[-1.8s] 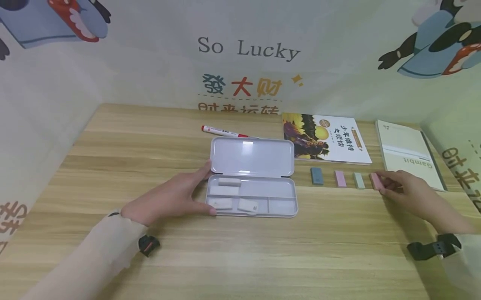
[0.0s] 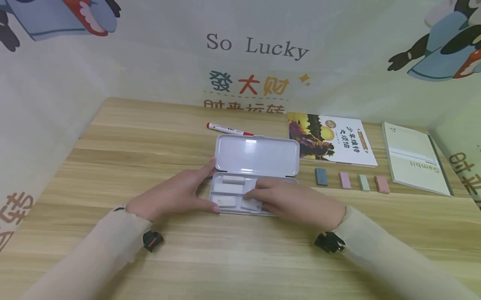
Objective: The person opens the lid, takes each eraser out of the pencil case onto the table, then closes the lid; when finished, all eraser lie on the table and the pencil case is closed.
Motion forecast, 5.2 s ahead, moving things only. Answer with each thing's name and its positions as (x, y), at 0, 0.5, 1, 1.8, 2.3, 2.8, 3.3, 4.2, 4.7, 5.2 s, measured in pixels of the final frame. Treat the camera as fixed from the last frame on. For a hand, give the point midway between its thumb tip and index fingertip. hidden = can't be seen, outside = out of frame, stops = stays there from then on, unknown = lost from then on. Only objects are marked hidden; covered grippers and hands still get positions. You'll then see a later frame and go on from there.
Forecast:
small white eraser with a printed mark: (252, 204) (251, 205) (251, 204) (252, 204) (254, 201) (272, 196) (304, 197) (324, 207) stops
right hand: (245, 200) (242, 198) (245, 200) (245, 200) (247, 196) (267, 193) (295, 194) (314, 204) stops

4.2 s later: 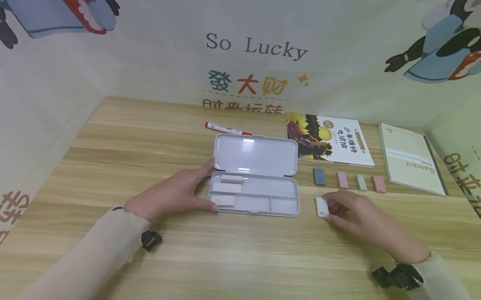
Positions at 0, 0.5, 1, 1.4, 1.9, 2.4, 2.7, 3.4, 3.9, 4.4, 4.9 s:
right hand: (312, 204) (312, 204) (312, 203) (309, 191) (268, 180) (237, 178) (228, 178) (223, 179) (226, 182) (227, 176) (233, 174)

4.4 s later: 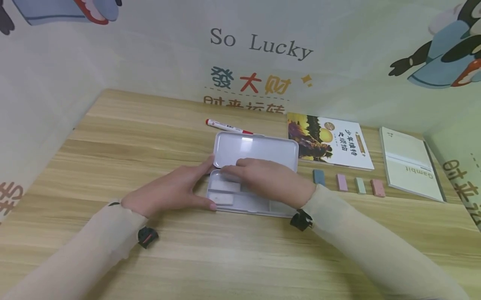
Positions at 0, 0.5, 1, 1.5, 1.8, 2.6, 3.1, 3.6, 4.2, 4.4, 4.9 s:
plain white eraser: (230, 177) (236, 174) (245, 178) (274, 181) (292, 189) (337, 204) (347, 210) (349, 213) (348, 213) (348, 214) (351, 210)
right hand: (227, 174) (233, 173) (241, 176) (268, 180) (285, 187) (325, 199) (334, 206) (335, 210) (335, 210) (338, 205) (306, 182)

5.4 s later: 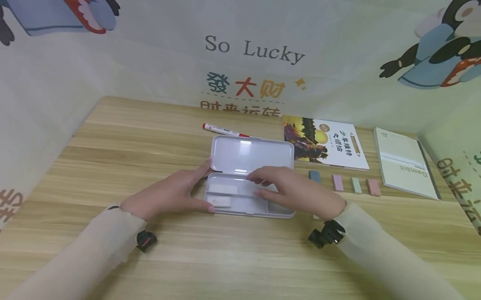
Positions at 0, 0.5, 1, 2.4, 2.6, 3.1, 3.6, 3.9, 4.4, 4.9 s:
long white eraser: (222, 188) (222, 188) (222, 188) (223, 188) (223, 186) (238, 177) (263, 186) (280, 189) (317, 191) (345, 200)
right hand: (245, 184) (224, 185) (220, 183) (219, 183) (219, 180) (235, 176) (258, 183) (274, 186) (308, 189) (335, 197)

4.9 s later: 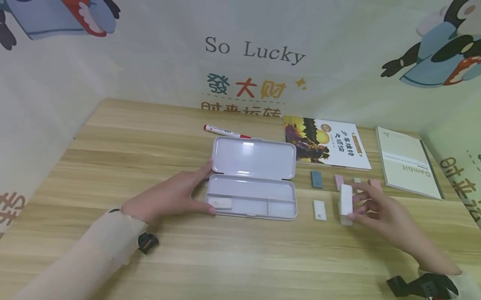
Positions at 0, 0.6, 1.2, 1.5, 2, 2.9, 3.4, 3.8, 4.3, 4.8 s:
long white eraser: (346, 201) (367, 213) stops
right hand: (337, 198) (356, 209) (355, 212) (356, 212) (355, 211) (291, 186) (234, 198) (222, 199) (217, 198) (218, 199)

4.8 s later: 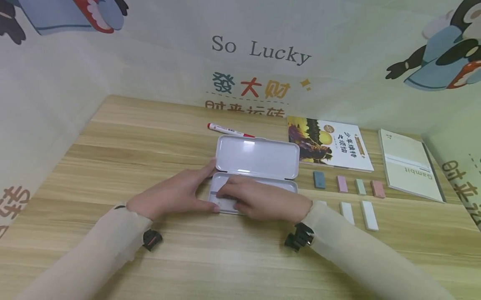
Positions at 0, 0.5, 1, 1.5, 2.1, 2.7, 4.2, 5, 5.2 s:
thick white eraser with a speck: (222, 203) (224, 203) (224, 203) (229, 199) (242, 196) (268, 197) (382, 210) (388, 217) (388, 217)
right hand: (221, 197) (219, 198) (219, 198) (226, 192) (238, 192) (263, 194) (367, 207) (374, 215) (375, 215)

